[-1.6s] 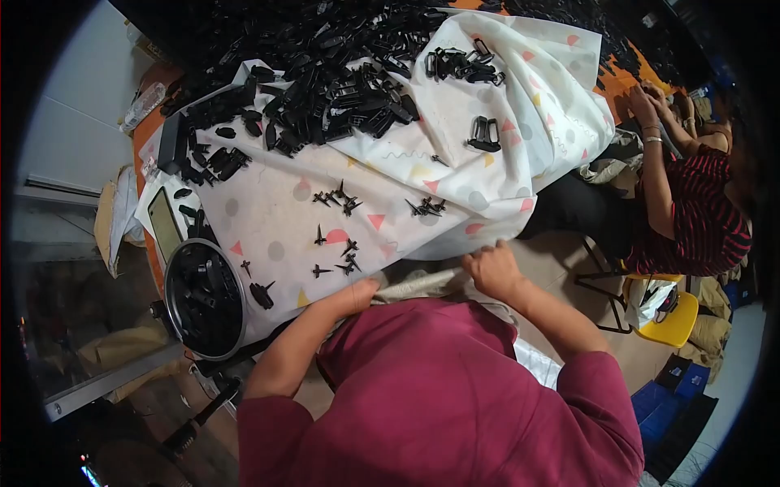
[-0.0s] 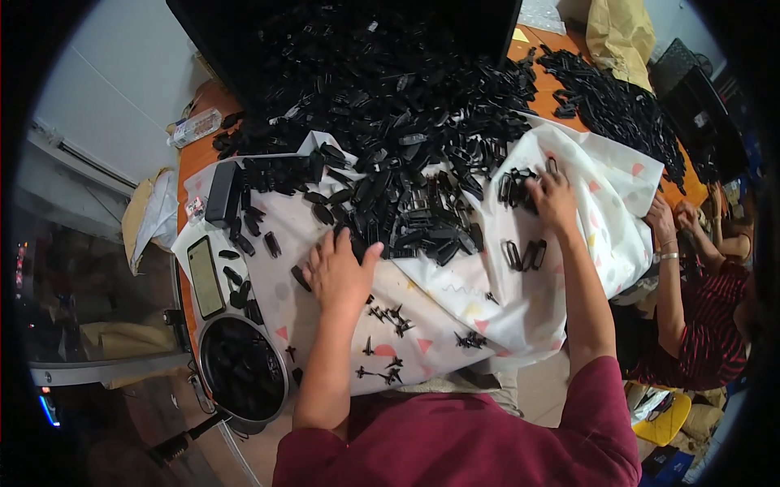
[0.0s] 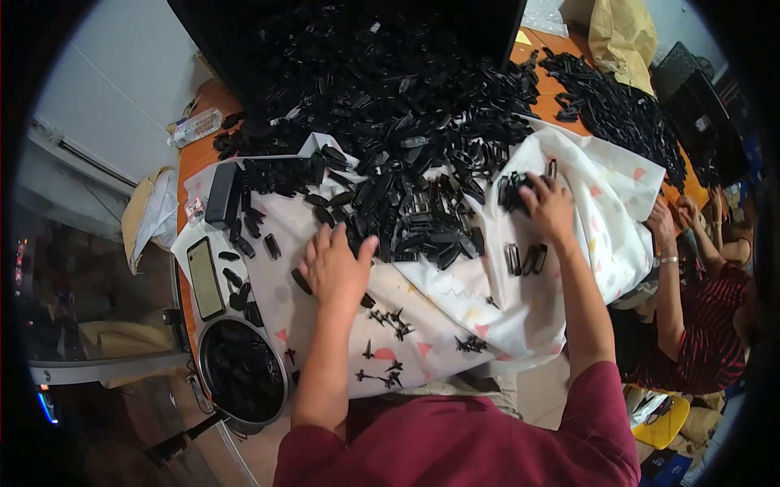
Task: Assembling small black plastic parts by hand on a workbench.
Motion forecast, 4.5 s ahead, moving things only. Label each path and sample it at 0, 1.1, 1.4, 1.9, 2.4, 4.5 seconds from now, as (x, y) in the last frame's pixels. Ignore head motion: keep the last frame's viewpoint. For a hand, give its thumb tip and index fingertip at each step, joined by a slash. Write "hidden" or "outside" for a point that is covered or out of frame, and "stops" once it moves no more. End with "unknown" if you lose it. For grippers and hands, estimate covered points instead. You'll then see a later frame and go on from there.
heap of black plastic parts: (408, 219) (409, 227) (415, 240) (410, 246) (422, 246) (422, 246)
black plastic clip: hidden hidden hidden hidden (407, 268) (415, 359)
left hand: (367, 238)/(336, 223) (386, 254)/(370, 233) (392, 298)/(376, 270) (360, 287)/(354, 280) (361, 292)/(357, 283) (397, 353)/(408, 341)
right hand: (522, 192)/(531, 177) (394, 242)/(396, 212) (406, 288)/(405, 253) (429, 280)/(419, 266) (411, 274)/(409, 253) (427, 364)/(436, 353)

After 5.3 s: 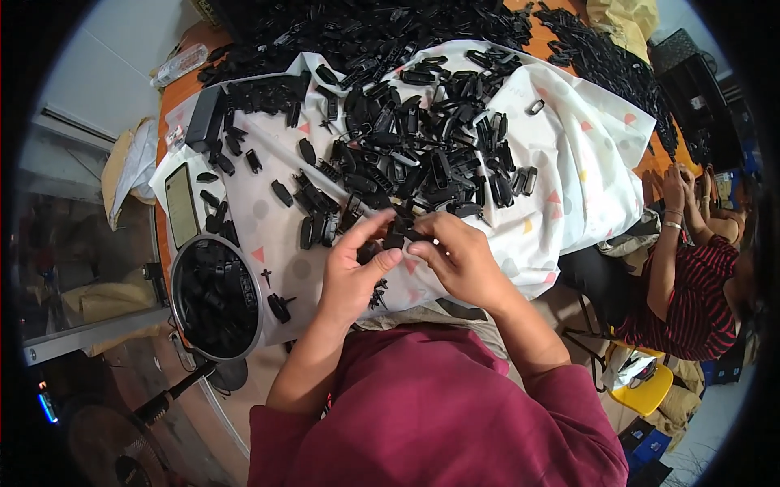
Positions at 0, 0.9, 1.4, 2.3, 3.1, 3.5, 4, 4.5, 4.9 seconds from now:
black plastic clip: (369, 252) (381, 267) hidden hidden hidden hidden hidden hidden hidden
black plastic clip: (405, 229) (414, 254) (407, 256) hidden (349, 264) (351, 269) (356, 270) hidden hidden
black plastic clip: hidden hidden hidden (418, 209) (382, 247) (386, 250) (397, 254) (348, 288) hidden
left hand: (397, 250)/(390, 228) (410, 267)/(404, 242) (406, 266)/(409, 244) (349, 235)/(341, 223) (388, 263)/(376, 231) (392, 269)/(381, 233) (394, 268)/(387, 237) (317, 291)/(319, 276) (227, 272)/(192, 261)
right hand: (413, 251)/(421, 233) (451, 265)/(439, 239) (432, 274)/(428, 248) (430, 220)/(430, 203) (397, 250)/(394, 234) (415, 261)/(410, 234) (423, 271)/(411, 252) (374, 281)/(374, 265) (370, 213)/(355, 199)

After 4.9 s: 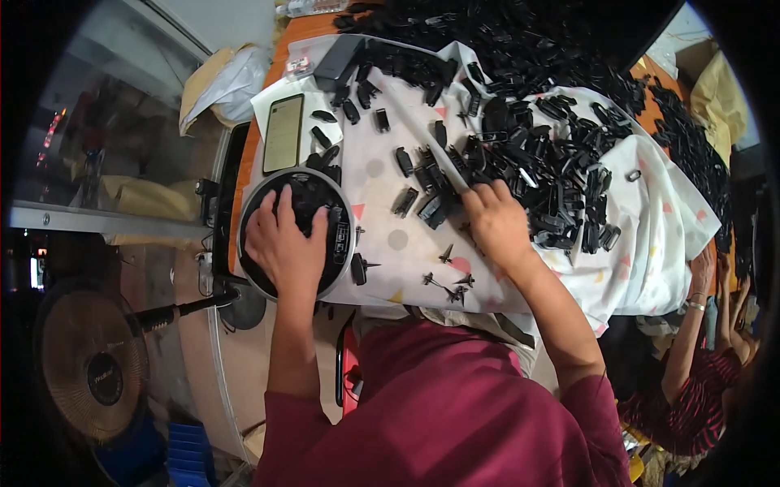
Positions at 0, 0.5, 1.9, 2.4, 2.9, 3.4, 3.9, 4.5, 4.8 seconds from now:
round metal bowl: (296, 234) (296, 234) (296, 234) (296, 234) (296, 234) (311, 231) (381, 248) (525, 359) (520, 358)
black plastic clip: hidden (500, 213) (482, 257) (476, 266) (299, 258) (299, 221) hidden hidden hidden
left hand: (318, 214)/(285, 189) (372, 211)/(357, 198) (480, 266)/(476, 243) (456, 272)/(462, 250) (262, 269)/(274, 247) (243, 232)/(241, 223) (262, 267)/(273, 225) (436, 310)/(448, 293) (451, 374)/(444, 369)
right hand: (477, 212)/(469, 194) (500, 223)/(505, 211) (508, 277)/(508, 255) (469, 285)/(477, 259) (306, 271)/(308, 254) (355, 196)/(360, 181) (468, 266)/(454, 213) (567, 384)/(573, 357) (559, 373)/(562, 343)

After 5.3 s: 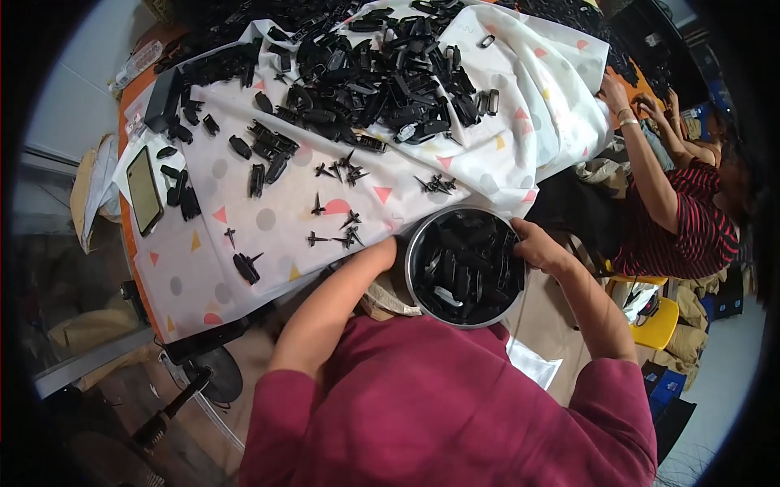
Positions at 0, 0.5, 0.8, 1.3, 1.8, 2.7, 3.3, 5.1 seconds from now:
round metal bowl: (466, 267) (469, 272) (438, 258) (401, 260) (423, 259) (165, 281) (186, 254) (186, 254)
beige woven sack: (390, 296) (384, 283) (372, 296) (400, 294) (392, 262) stops
left hand: (395, 253)/(394, 249) (397, 210)/(385, 181) (376, 231)/(366, 208) (364, 231)/(350, 214) (412, 279)/(413, 266) (219, 319)/(207, 308) (261, 180)/(259, 176) (328, 170)/(311, 146)
right hand: (509, 249)/(498, 231) (510, 258)/(502, 240) (477, 228)/(465, 210) (439, 233)/(440, 217) (431, 230)/(438, 215) (404, 198)/(402, 187) (307, 96)/(313, 92) (361, 161)/(335, 128)

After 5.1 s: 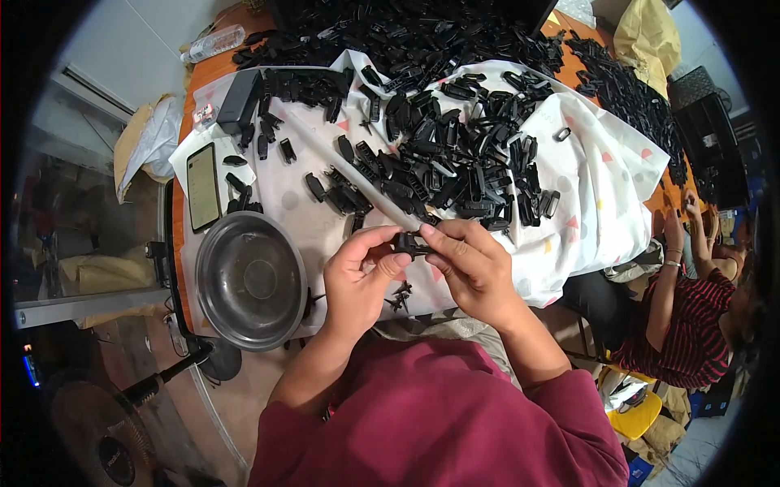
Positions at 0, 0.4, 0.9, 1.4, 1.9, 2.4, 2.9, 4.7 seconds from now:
black plastic clip: (411, 243) (416, 258) (363, 240) (360, 224) (363, 247) (372, 262) hidden hidden
black plastic clip: hidden hidden hidden hidden (393, 232) (410, 243) (409, 247) (374, 242)
left hand: (407, 257)/(397, 229) (413, 270)/(409, 245) (350, 228)/(354, 218) (364, 236)/(352, 232) (390, 238)/(384, 220) (403, 253)/(401, 231) (408, 260)/(407, 235) (411, 236)/(395, 228)
right hand: (436, 256)/(426, 230) (439, 274)/(426, 250) (392, 216)/(400, 207) (399, 157)/(402, 146) (414, 217)/(419, 203) (434, 253)/(430, 228) (438, 267)/(422, 248) (439, 231)/(440, 200)

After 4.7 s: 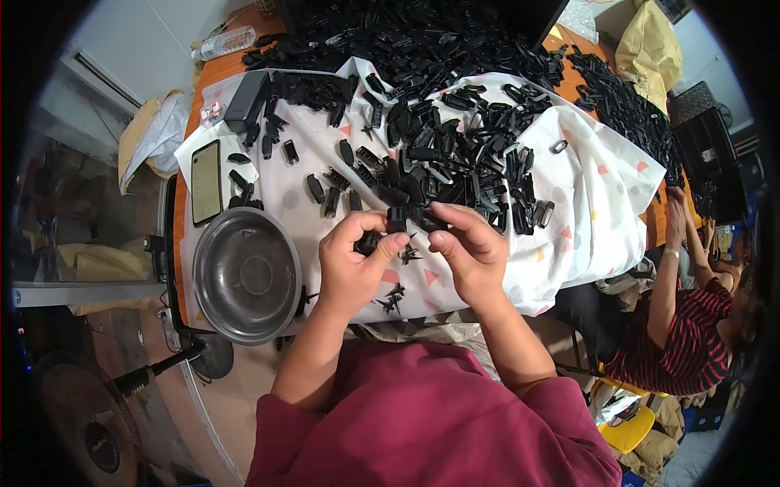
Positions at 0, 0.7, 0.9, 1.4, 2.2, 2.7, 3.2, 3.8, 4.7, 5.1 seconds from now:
black plastic clip: (367, 242) (382, 256) (390, 291) hidden hidden hidden hidden hidden hidden hidden
black plastic clip: (397, 220) (405, 238) (416, 250) (280, 238) (247, 254) stops
black plastic clip: hidden hidden hidden hidden (405, 230) (403, 240) (419, 252) (413, 234) (412, 196) (404, 200)
left hand: (404, 238)/(389, 230) (411, 245)/(414, 225) (395, 252)/(403, 235) (295, 233)/(281, 224) (393, 250)/(390, 225) (398, 256)/(389, 236) (401, 252)/(405, 237) (392, 224)/(404, 216) (409, 196)/(409, 183) (405, 196)/(405, 189)
right hand: (431, 233)/(432, 204) (426, 258)/(426, 233) (415, 263)/(420, 240) (387, 175)/(403, 168) (413, 224)/(411, 210) (436, 255)/(429, 231) (419, 268)/(423, 252) (415, 247)/(418, 240) (426, 170)/(427, 155) (448, 158)/(442, 154)

